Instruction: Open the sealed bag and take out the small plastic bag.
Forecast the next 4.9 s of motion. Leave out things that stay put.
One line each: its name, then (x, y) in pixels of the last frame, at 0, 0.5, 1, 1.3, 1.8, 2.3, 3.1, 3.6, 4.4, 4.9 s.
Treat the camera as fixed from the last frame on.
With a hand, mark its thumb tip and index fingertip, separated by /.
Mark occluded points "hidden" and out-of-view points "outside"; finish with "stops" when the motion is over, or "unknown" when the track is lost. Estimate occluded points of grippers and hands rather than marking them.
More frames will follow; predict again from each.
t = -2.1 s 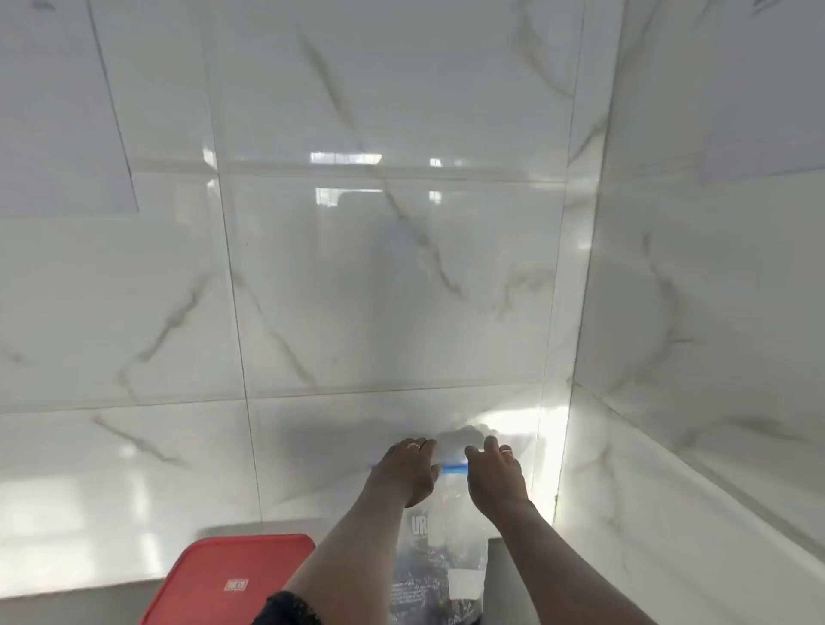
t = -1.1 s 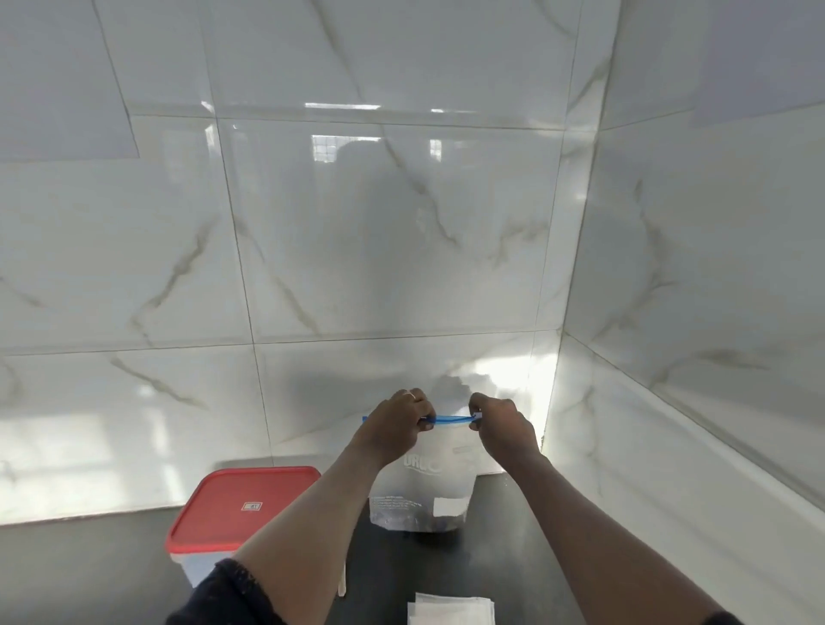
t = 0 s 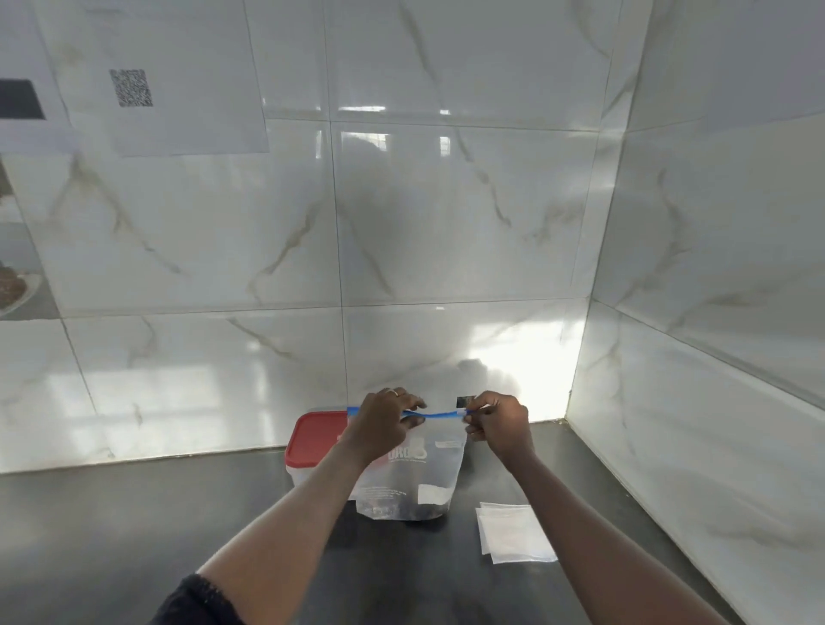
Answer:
large clear zip bag with blue seal: (407, 466) (418, 473) (408, 468) (393, 469) (384, 475) (376, 486) (377, 478) (356, 472) stops
small clear plastic bag: (516, 532) (516, 532) (516, 532) (516, 532) (516, 532) (516, 532) (516, 532) (512, 532) (490, 516) (487, 472)
left hand: (421, 411)/(424, 398) (442, 425)/(445, 430) (347, 408)/(355, 419) (343, 414)/(346, 421) (381, 433)/(374, 427) (358, 419)/(355, 425) (408, 396)/(407, 376) (493, 521)/(481, 496) (486, 536)/(458, 511) (497, 466)/(488, 477)
right hand: (487, 425)/(469, 419) (473, 424)/(463, 425) (477, 419)/(463, 414) (466, 422)/(447, 418) (410, 449)/(393, 432) (404, 430)/(395, 438) (474, 421)/(470, 422) (529, 521)/(545, 518) (527, 504)/(526, 505) (499, 465)/(496, 469)

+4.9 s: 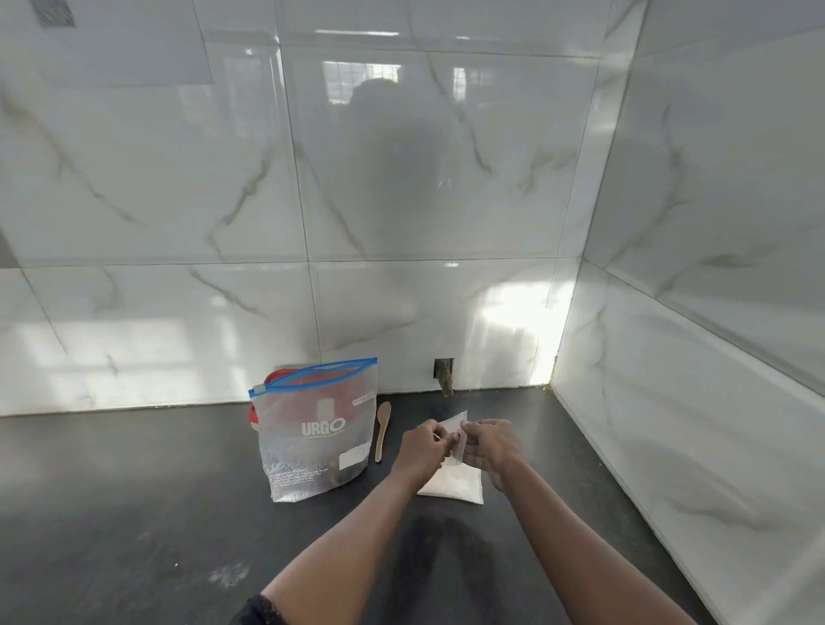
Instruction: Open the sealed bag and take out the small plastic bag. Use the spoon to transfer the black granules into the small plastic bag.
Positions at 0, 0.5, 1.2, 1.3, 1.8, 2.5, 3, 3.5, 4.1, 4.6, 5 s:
large clear zip bag with blue seal: (317, 432) (317, 432) (317, 432) (317, 432) (317, 432) (317, 432) (317, 432) (317, 432) (322, 430) (349, 429) (387, 392)
small clear plastic bag: (454, 436) (442, 436) (447, 459) (437, 463) (434, 469) (425, 402) (415, 352) (418, 324) (372, 332) (331, 338) (376, 306)
wooden spoon: (382, 430) (382, 430) (382, 430) (382, 430) (382, 430) (382, 430) (382, 430) (425, 397) (407, 347) (440, 339) (467, 332)
left hand: (458, 431)/(448, 441) (455, 419)/(444, 434) (436, 437)/(432, 453) (440, 436)/(434, 454) (455, 439)/(430, 458) (456, 428)/(434, 397) (452, 382)/(428, 359) (453, 360)/(434, 333) (351, 351)/(332, 321) (352, 371)/(343, 363) (390, 335)/(384, 322)
right hand: (461, 430)/(458, 433) (455, 438)/(449, 435) (475, 430)/(469, 442) (464, 436)/(459, 443) (467, 446)/(441, 443) (456, 406)/(450, 406) (384, 442)/(385, 436) (402, 419)/(398, 422) (357, 358)/(377, 368) (406, 365)/(400, 369) (442, 360)/(447, 347)

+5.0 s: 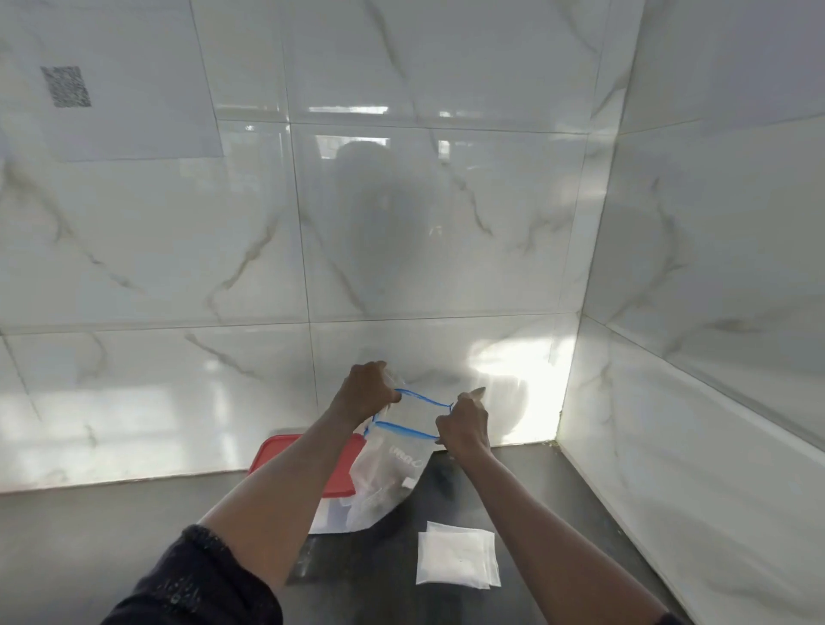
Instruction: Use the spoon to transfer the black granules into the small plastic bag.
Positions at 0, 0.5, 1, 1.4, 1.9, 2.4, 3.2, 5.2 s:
large clear zip bag with blue seal: (393, 460) (435, 502) (439, 503) (441, 497) (439, 507) (430, 517) (431, 516) (420, 510)
small clear plastic bag: (391, 380) (435, 458) (426, 458) (415, 455) (424, 454) (427, 465) (430, 464) (424, 461)
wooden spoon: (476, 394) (520, 460) (472, 480) (489, 502) hidden hidden hidden hidden
left hand: (396, 399)/(388, 385) (439, 484)/(434, 461) (430, 478)/(421, 456) (425, 472)/(415, 457) (430, 475)/(425, 450) (430, 486)/(428, 457) (438, 481)/(432, 449) (427, 478)/(426, 447)
right hand: (451, 424)/(454, 410) (491, 485)/(507, 467) (503, 501)/(492, 492) (500, 502)/(492, 505) (475, 535)/(466, 536) (456, 523)/(445, 514) (462, 516)/(449, 505) (432, 494)/(429, 494)

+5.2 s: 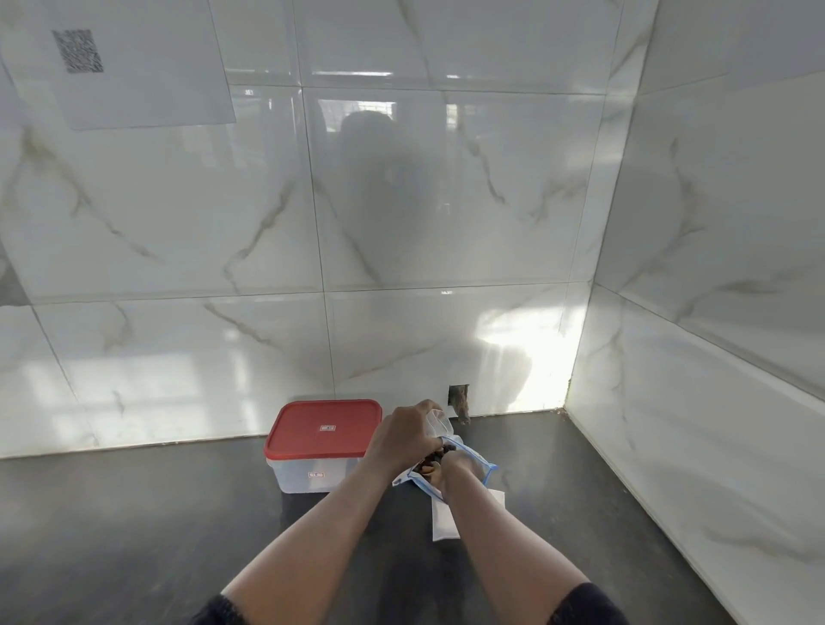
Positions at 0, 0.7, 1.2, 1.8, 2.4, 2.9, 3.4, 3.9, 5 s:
large clear zip bag with blue seal: (436, 466) (443, 464) (453, 470) (454, 474) (454, 474) (454, 474) (449, 464) (443, 466) (441, 464)
wooden spoon: hidden hidden (484, 468) (470, 420) (450, 406) (458, 449) hidden hidden hidden
left hand: (441, 438)/(439, 410) (443, 432)/(437, 396) (449, 452)/(425, 400) (448, 459)/(427, 410) (444, 451)/(423, 410) (448, 450)/(429, 419) (447, 439)/(435, 412) stops
right hand: (445, 456)/(441, 457) (453, 445)/(448, 451) (516, 457)/(502, 460) (513, 416)/(501, 417) (478, 394)/(457, 392) (475, 455)/(463, 458) (454, 470)/(444, 465) (447, 452)/(433, 451) (439, 447)/(431, 439)

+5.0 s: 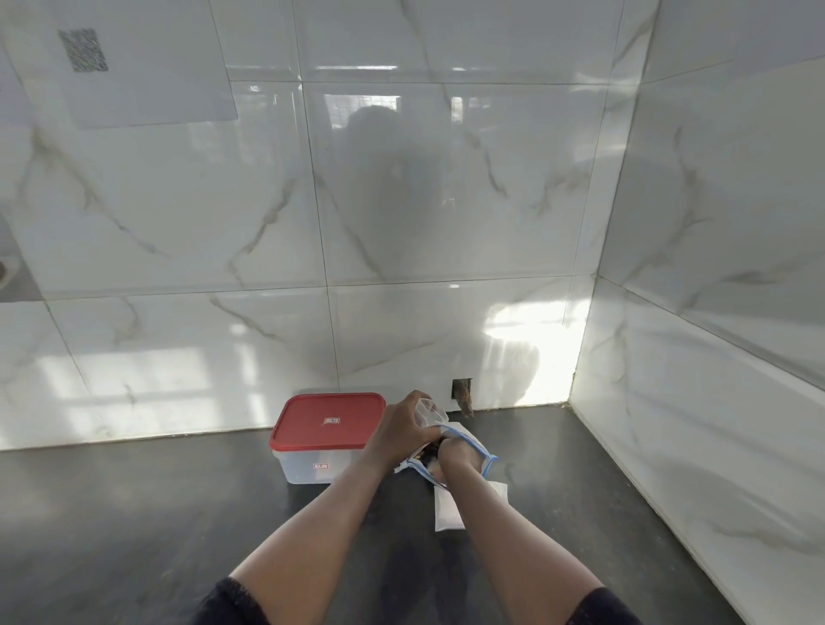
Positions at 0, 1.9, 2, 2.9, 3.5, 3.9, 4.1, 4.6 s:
small clear plastic bag: (429, 414) (421, 408) (419, 406) (417, 400) (416, 401) (419, 404) (421, 404) (426, 411)
left hand: (445, 430)/(434, 404) (432, 427)/(427, 401) (429, 426)/(425, 399) (428, 416)/(423, 389) (425, 415)/(421, 389) (430, 418)/(423, 392) (434, 419)/(425, 394) (440, 427)/(429, 402)

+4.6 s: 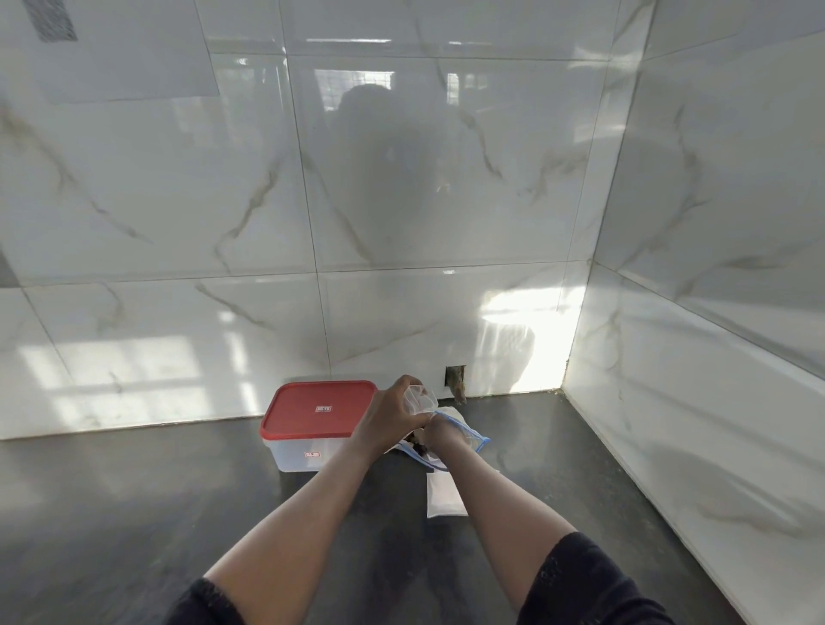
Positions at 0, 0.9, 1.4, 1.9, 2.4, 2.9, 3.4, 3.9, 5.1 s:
wooden spoon: hidden hidden hidden hidden (441, 442) (474, 438) (458, 390) (441, 401) hidden
right hand: (426, 427)/(425, 432) (414, 419)/(402, 425) (424, 428)/(410, 425) (426, 424)/(421, 419) (453, 429)/(450, 427) (501, 432)/(496, 432) (483, 385)/(477, 389) (451, 391)/(446, 391) (447, 433)/(443, 426)

